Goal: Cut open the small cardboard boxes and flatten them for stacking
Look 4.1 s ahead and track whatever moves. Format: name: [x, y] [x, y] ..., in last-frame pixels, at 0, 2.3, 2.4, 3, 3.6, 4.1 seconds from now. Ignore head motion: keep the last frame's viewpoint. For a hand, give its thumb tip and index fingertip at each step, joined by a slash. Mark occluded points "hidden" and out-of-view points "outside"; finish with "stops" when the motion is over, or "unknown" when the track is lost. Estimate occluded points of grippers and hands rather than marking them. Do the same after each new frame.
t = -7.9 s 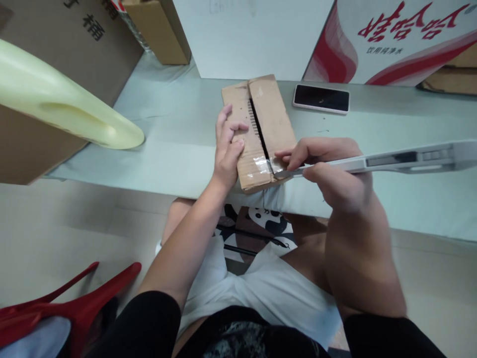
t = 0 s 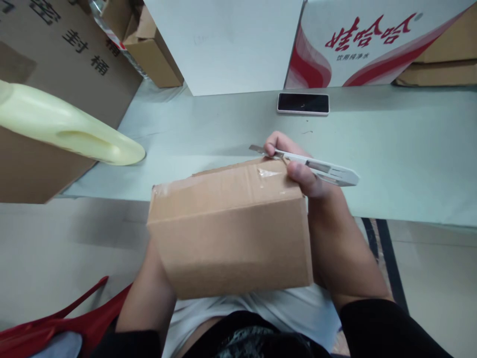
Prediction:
small brown cardboard box (first): [233, 229] [256, 204] [250, 205] [218, 158] [226, 167] [205, 135]
white utility knife: [309, 166] [362, 138] [359, 137] [286, 153] [304, 148] [261, 180]
right hand: [284, 165]/[270, 159] [317, 119]/[325, 122] [322, 117]/[331, 116] [253, 156]/[276, 128] [279, 135]/[295, 127] [235, 167]/[249, 155]

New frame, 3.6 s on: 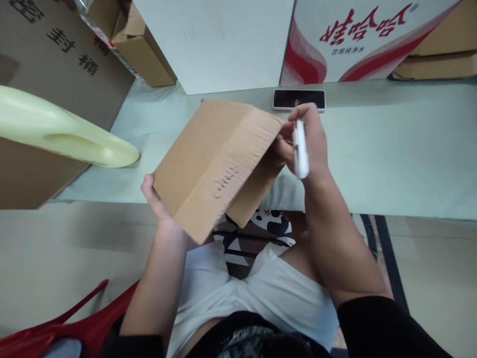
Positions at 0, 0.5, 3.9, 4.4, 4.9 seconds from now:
small brown cardboard box (first): [220, 167] [197, 135] [197, 78] outside [468, 23]
white utility knife: [300, 146] [256, 180] hidden [267, 171] [267, 171]
left hand: [147, 169]/[181, 163] [111, 172]/[157, 147] unknown
right hand: [274, 133]/[289, 124] [229, 168]/[243, 155] [313, 110]/[301, 115] outside unknown

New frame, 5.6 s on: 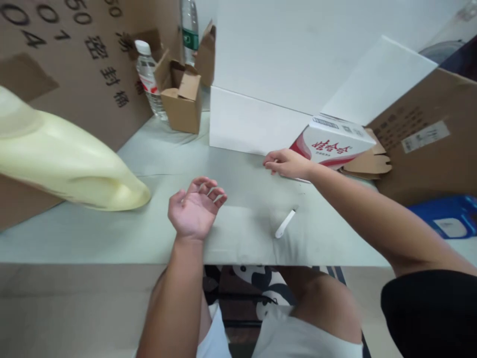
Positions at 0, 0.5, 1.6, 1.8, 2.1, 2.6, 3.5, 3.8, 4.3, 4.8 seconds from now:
small brown cardboard box (second): [181, 97] [183, 103] [232, 194] [232, 185] [243, 178] [246, 187] [232, 183] [249, 168] [256, 193] [254, 202]
left hand: [184, 186]/[204, 181] [157, 182]/[184, 179] [189, 181]/[188, 171] [212, 174]/[219, 172] [228, 166]/[233, 171] [229, 172]/[213, 168] [210, 179]/[209, 165] [226, 176]/[227, 188] [249, 198]/[237, 193] [255, 193]/[249, 178]
right hand: [266, 165]/[264, 169] [188, 124]/[179, 101] [292, 208]/[277, 200] [282, 208]/[271, 197] [280, 209]/[272, 203] [294, 208]/[299, 192] [290, 198]/[277, 193] [307, 216]/[298, 186] [291, 212]/[280, 200] [291, 210]/[279, 207]

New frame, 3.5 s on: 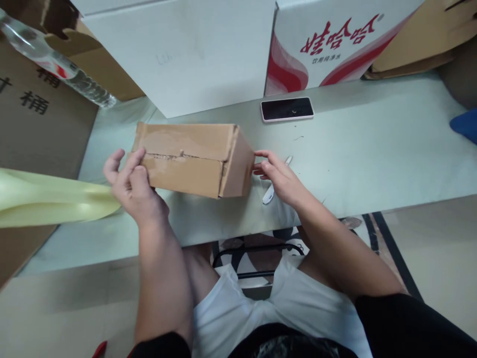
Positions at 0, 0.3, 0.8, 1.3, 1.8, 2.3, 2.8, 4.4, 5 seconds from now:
white utility knife: [274, 185] [274, 185] [274, 185] [274, 185] [271, 169] [353, 142] [303, 191] [310, 199] [348, 202]
small brown cardboard box (second): [194, 159] [204, 130] [217, 160] [186, 173] [212, 173] [235, 191] [206, 202] [212, 201] [219, 205]
left hand: [141, 170]/[140, 152] [155, 161]/[183, 169] [207, 175]/[202, 169] [194, 171]/[196, 150] [195, 172]/[196, 150] [231, 192]/[236, 164] [238, 196]/[242, 167] stops
right hand: [258, 159]/[251, 154] [263, 186]/[249, 142] [250, 182]/[237, 168] [250, 180]/[240, 177] [267, 179]/[265, 175] [324, 127]/[312, 127] [260, 179]/[252, 164] [269, 186]/[260, 183] [289, 194]/[280, 183]

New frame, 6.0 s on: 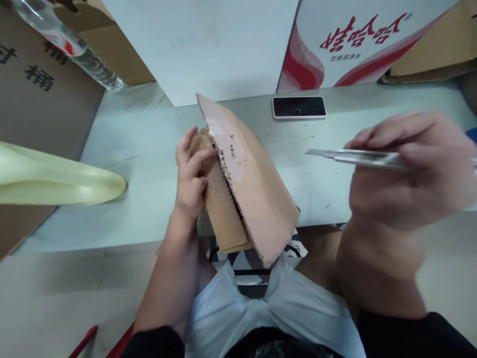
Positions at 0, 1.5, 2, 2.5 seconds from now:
small brown cardboard box (second): [242, 189] [229, 153] [230, 162] [241, 135]
right hand: [386, 146]/[350, 152] [323, 154]/[298, 140] [302, 216]/[258, 179] [271, 156]/[282, 134]

